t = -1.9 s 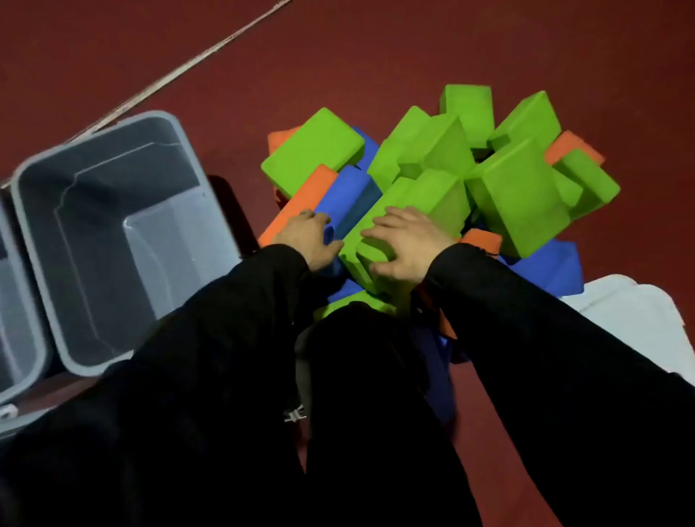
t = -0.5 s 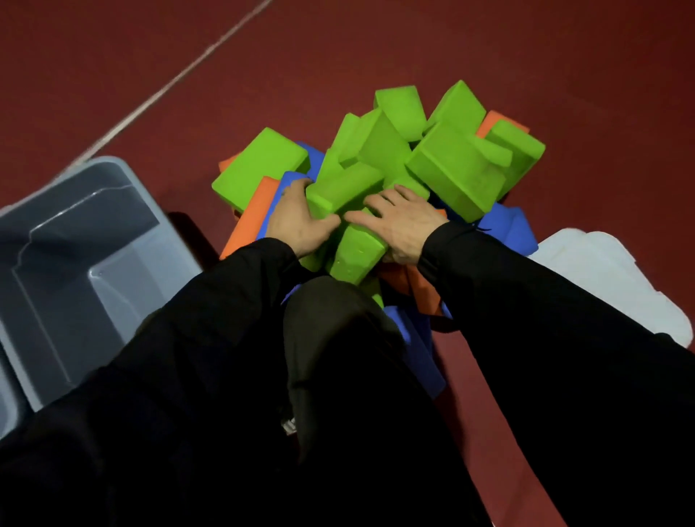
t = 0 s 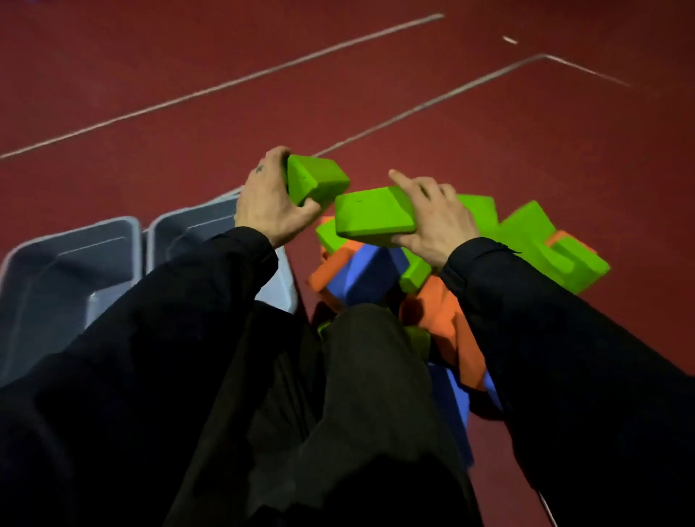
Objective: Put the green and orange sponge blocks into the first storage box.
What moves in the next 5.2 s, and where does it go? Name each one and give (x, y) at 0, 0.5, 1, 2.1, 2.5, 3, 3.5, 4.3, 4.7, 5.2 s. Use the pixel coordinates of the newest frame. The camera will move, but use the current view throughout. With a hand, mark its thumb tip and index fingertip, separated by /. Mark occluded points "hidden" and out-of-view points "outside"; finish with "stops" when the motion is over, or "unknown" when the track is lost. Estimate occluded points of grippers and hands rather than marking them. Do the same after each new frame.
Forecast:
green sponge block: (315, 180) (130, 269) (179, 312) (196, 326) (197, 328) (199, 330) (194, 336) (201, 323) stops
green sponge block: (376, 213) (253, 219) (248, 270) (261, 310) (260, 317) (262, 319) (262, 328) (251, 319) (256, 315) (256, 315)
left hand: (312, 201)/(285, 157) (160, 281)/(137, 245) (212, 322)/(207, 288) (222, 335)/(215, 314) (226, 333)/(220, 314) (233, 340)/(223, 307) (221, 344)/(212, 327) (229, 286)/(228, 290) (306, 231)/(303, 232) (328, 267)/(322, 263)
right hand: (392, 243)/(394, 177) (268, 236)/(277, 195) (256, 280)/(257, 245) (279, 307)/(260, 286) (254, 325)/(258, 292) (252, 325)/(262, 296) (250, 339)/(244, 309) (244, 303)/(249, 303) (308, 247)/(316, 250) (361, 273)/(346, 262)

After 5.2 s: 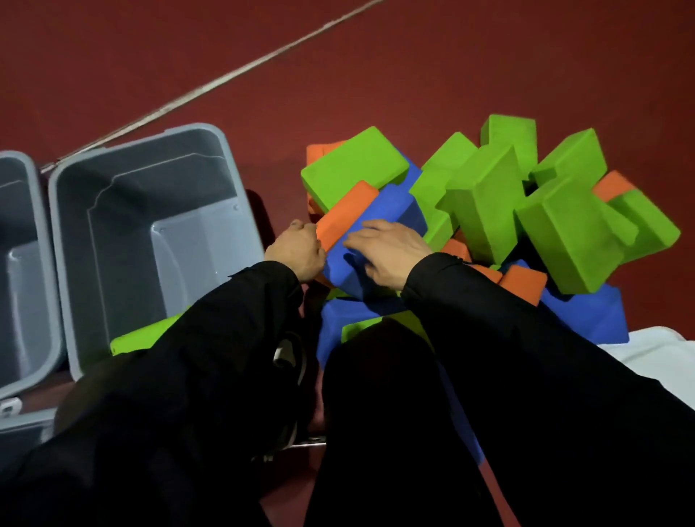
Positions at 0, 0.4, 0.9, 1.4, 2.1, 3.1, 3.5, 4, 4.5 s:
orange sponge block: (345, 215) (342, 226) (332, 206) (102, 179) (91, 301) (140, 306) (131, 292) (136, 296) (136, 296)
blue sponge block: (375, 236) (380, 237) (385, 240) (277, 183) (186, 238) (220, 280) (216, 276) (221, 271) (221, 271)
left hand: (320, 250)/(312, 238) (314, 277)/(295, 237) (316, 232)/(285, 189) (131, 210)/(51, 145) (134, 310)/(111, 263) (167, 316)/(156, 281) (180, 304)/(169, 274) (178, 277)/(177, 262) (300, 225)/(298, 209)
right hand: (369, 264)/(346, 243) (359, 278)/(335, 266) (367, 272)/(331, 230) (293, 208)/(296, 134) (203, 254)/(191, 210) (235, 280)/(210, 259) (215, 288)/(218, 270) (221, 263)/(220, 258) (358, 214)/(354, 211)

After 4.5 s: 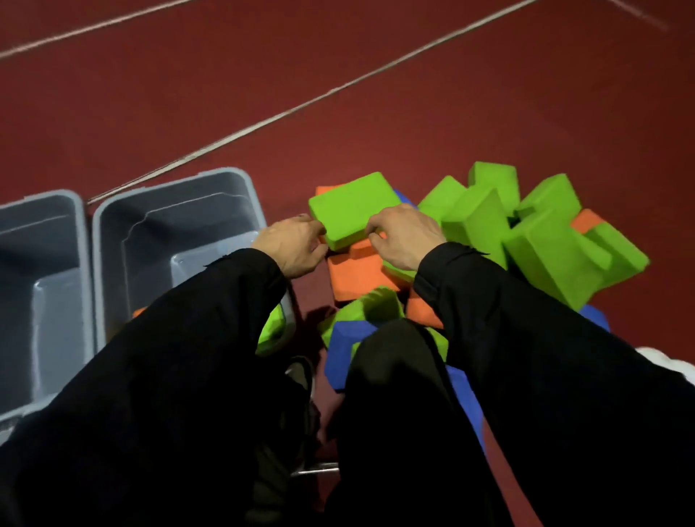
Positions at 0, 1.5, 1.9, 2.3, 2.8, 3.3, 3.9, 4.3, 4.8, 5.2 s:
blue sponge block: (345, 348) (380, 332) (390, 311) (405, 271) (311, 206) (103, 255) (162, 275) (167, 292) (171, 298) (166, 296)
green sponge block: (396, 342) (383, 355) (401, 332) (416, 304) (382, 243) (193, 197) (222, 223) (231, 234) (245, 276) (239, 272)
left hand: (324, 245)/(321, 233) (357, 345)/(350, 320) (369, 330)/(363, 304) (376, 302)/(372, 259) (307, 248)/(282, 191) (114, 284)/(75, 235) (193, 283)/(178, 242) (192, 293)/(179, 258) (191, 296)/(172, 274) (194, 293)/(176, 267)
right hand: (373, 235)/(368, 234) (417, 359)/(416, 331) (444, 345)/(428, 312) (464, 328)/(454, 279) (415, 275)/(427, 211) (205, 219)/(224, 158) (208, 238)/(190, 193) (212, 250)/(183, 210) (213, 298)/(222, 259) (216, 288)/(213, 258)

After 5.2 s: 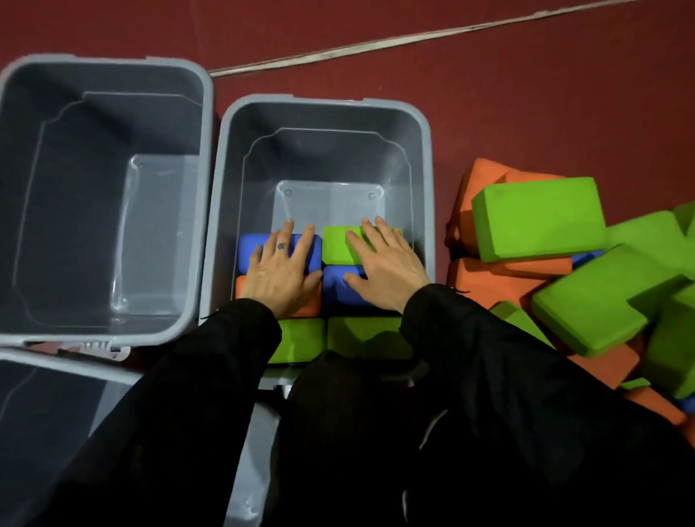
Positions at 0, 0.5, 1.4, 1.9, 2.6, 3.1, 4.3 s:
orange sponge block: (628, 422) (628, 422) (628, 422) (628, 426) outside (592, 298) (282, 209)
orange sponge block: outside outside outside outside outside outside (364, 173)
left hand: (319, 270)/(305, 227) (461, 279)/(452, 272) (639, 458)/(627, 421) (639, 466)/(609, 400) outside outside/(627, 316) (255, 228)/(258, 182)
right hand: (348, 275)/(352, 231) (507, 303)/(504, 275) (664, 489)/outside (687, 495)/outside outside outside (388, 207)/(396, 127)

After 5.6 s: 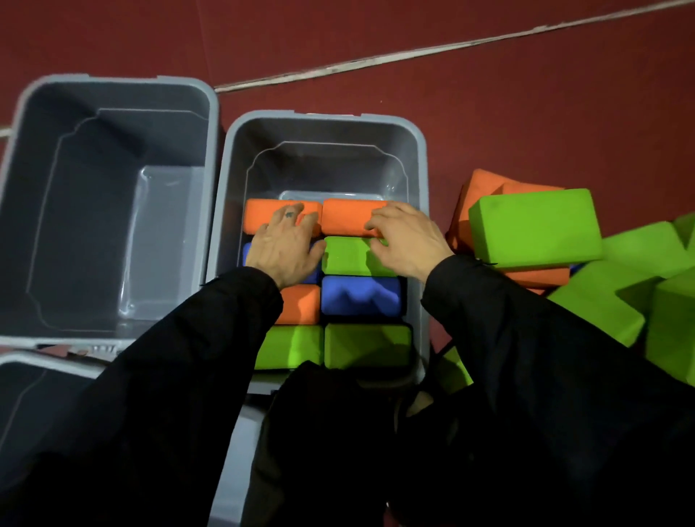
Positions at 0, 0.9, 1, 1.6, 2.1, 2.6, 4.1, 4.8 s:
green sponge block: (454, 369) (454, 369) (454, 369) (490, 361) (503, 380) (527, 380) (596, 306) (268, 128)
blue sponge block: outside outside outside outside outside outside outside (404, 93)
left hand: (321, 245)/(311, 220) (587, 337)/(569, 322) (590, 342)/(574, 326) (511, 373)/(519, 320) (527, 385)/(524, 335) (534, 401)/(553, 341) (533, 343)/(564, 228) (215, 171)/(217, 84)
right hand: (375, 242)/(370, 231) (670, 379)/(658, 375) (658, 384)/(649, 383) (549, 464)/(557, 423) (547, 501)/(556, 451) (555, 470)/(551, 485) outside (462, 163)/(459, 72)

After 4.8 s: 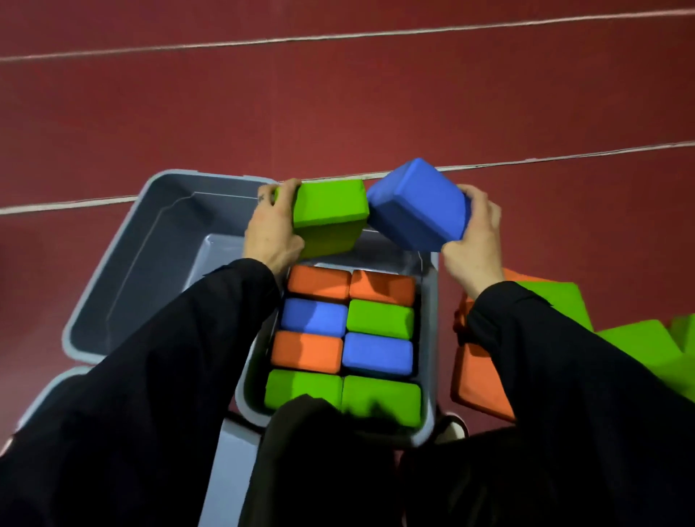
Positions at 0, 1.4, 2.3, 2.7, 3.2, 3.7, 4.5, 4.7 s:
green sponge block: (303, 390) (303, 390) (303, 390) (303, 390) (303, 390) (310, 385) (313, 376) (311, 370)
green sponge block: (381, 400) (381, 400) (381, 400) (381, 400) (381, 400) (374, 389) (380, 387) (378, 379)
green sponge block: (327, 216) (342, 231) (335, 250) (333, 250) (329, 257) stops
blue sponge block: (418, 205) (415, 223) (388, 248) (391, 254) (390, 263) stops
left hand: (288, 240)/(300, 189) (308, 255)/(321, 212) (335, 272)/(317, 248) (337, 276)/(317, 253) (322, 393)/(316, 348) (306, 410)/(308, 371) (314, 392)/(280, 350) (319, 386)/(286, 354)
right hand: (457, 250)/(455, 194) (448, 265)/(443, 216) (416, 280)/(400, 246) (384, 286)/(399, 263) (386, 361)/(381, 340) (397, 406)/(379, 387) (381, 418)/(377, 370) (381, 417)/(385, 386)

